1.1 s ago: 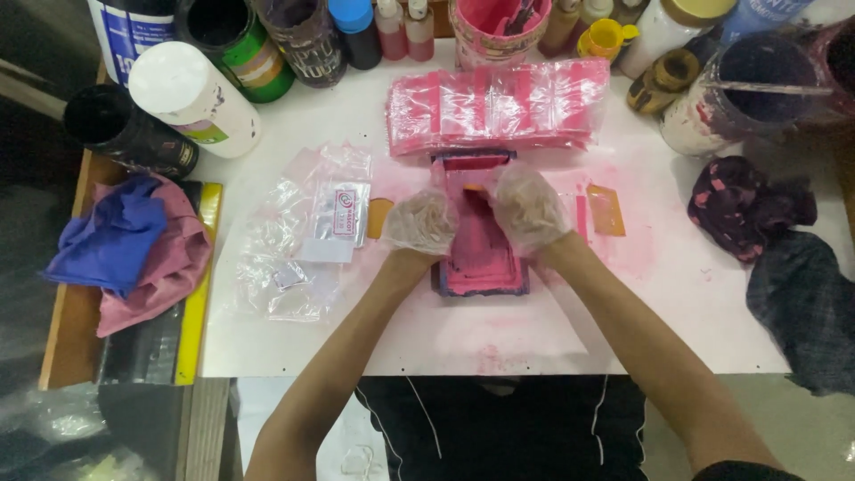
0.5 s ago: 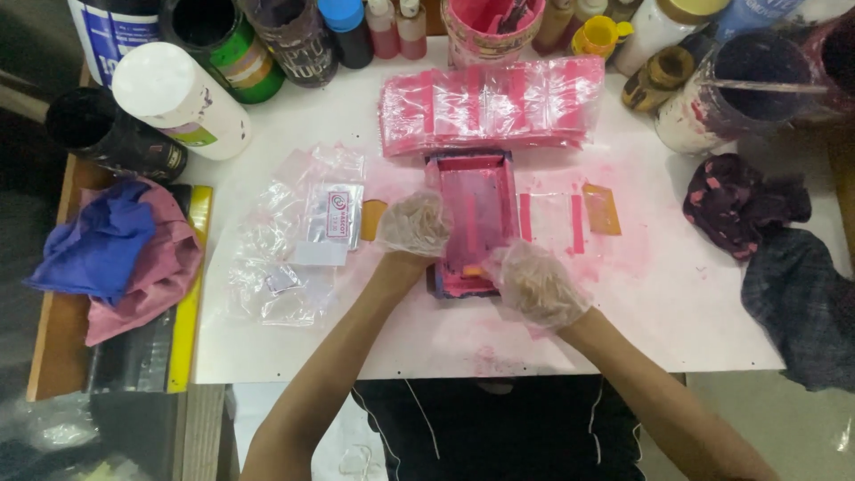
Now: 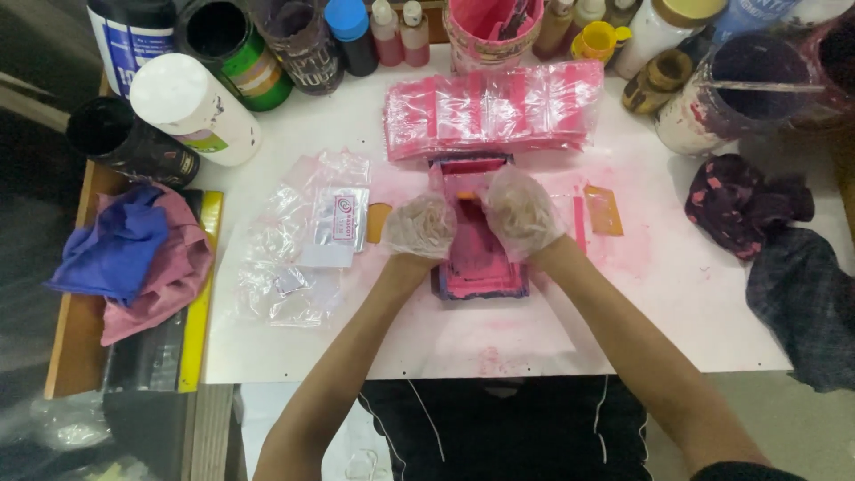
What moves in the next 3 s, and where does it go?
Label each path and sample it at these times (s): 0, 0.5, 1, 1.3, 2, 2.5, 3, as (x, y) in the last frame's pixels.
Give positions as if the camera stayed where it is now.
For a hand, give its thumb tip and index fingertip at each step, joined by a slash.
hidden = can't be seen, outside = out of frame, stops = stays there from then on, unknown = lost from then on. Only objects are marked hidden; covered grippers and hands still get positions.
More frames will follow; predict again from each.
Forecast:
small orange squeegee: (470, 195) (478, 213) (476, 251) (475, 233) (473, 272) (464, 177) (478, 285)
left hand: (454, 213)/(446, 200) (439, 235)/(440, 217) (441, 233)/(436, 217) (440, 235)/(435, 221) (449, 228)/(439, 212) (449, 223)/(442, 206) (443, 227)/(438, 202)
right hand: (477, 220)/(463, 204) (486, 239)/(475, 220) (486, 260)/(478, 239) (480, 258)/(482, 261) (479, 267)/(477, 266) (465, 207)/(451, 201) (500, 290)/(496, 275)

